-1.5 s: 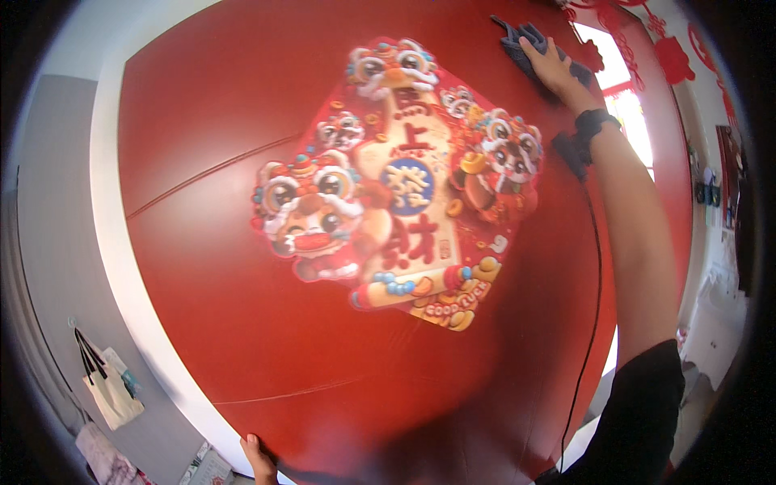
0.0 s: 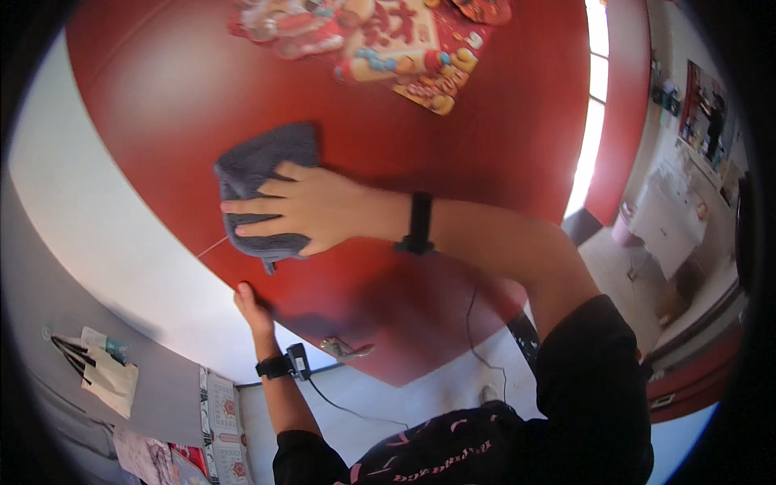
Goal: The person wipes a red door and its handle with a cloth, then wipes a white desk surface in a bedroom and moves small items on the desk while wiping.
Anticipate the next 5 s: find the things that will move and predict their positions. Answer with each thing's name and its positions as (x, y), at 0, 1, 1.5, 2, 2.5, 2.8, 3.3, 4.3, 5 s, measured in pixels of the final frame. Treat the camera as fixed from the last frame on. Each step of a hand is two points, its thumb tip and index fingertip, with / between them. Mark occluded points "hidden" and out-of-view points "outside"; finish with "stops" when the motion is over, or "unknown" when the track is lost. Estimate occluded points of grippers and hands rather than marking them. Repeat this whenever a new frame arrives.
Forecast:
dark grey cloth: (264, 188) (557, 111) (424, 247) (310, 343) (492, 209) (554, 189) (482, 298) (470, 300) (483, 303)
red door: (388, 164) (369, 242) (354, 259) (386, 267) (368, 271) (373, 278) (344, 287) (347, 266) (332, 269)
left hand: (240, 282)/(249, 270) (232, 335)/(232, 314) (255, 310)/(268, 300) (263, 300)/(273, 289) (244, 328)/(257, 323) (226, 347)/(225, 322) (217, 338)/(218, 313) (213, 304)/(218, 284) (190, 314)/(187, 301)
right hand: (297, 247)/(247, 229) (553, 111)/(551, 115) (416, 266)/(437, 224) (325, 352)/(317, 317) (489, 221)/(493, 202) (552, 188)/(552, 176) (474, 295)/(473, 293) (481, 279)/(469, 276) (486, 299)/(480, 296)

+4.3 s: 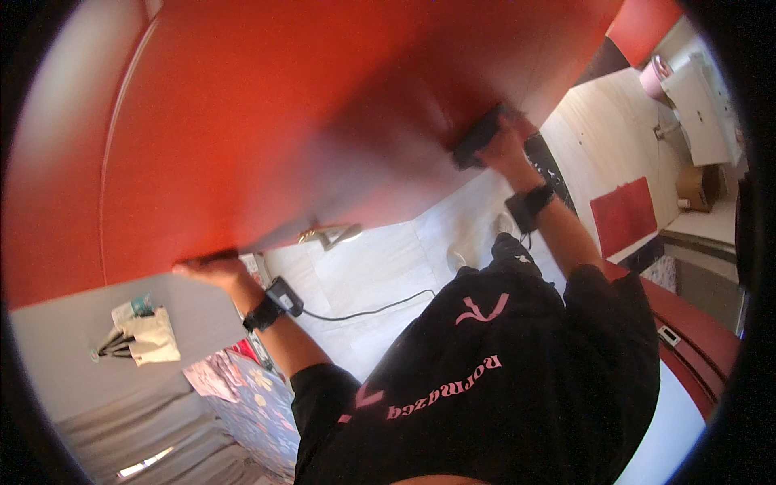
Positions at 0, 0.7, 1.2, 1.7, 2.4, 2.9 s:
dark grey cloth: (485, 136) (499, 129) (359, 258) (481, 144) (465, 171) (334, 261)
red door: (309, 121) (297, 122) (276, 126) (279, 106) (276, 101) (266, 155)
left hand: (170, 267)/(170, 224) (157, 295)/(154, 263) (162, 297)/(158, 269) (148, 305)/(141, 277) (143, 302)/(136, 269) (155, 296)/(147, 260)
right hand: (499, 111)/(481, 102) (502, 125)/(494, 120) (362, 245)/(354, 250) (481, 126)/(464, 128) (472, 167)/(462, 169) (345, 250)/(340, 255)

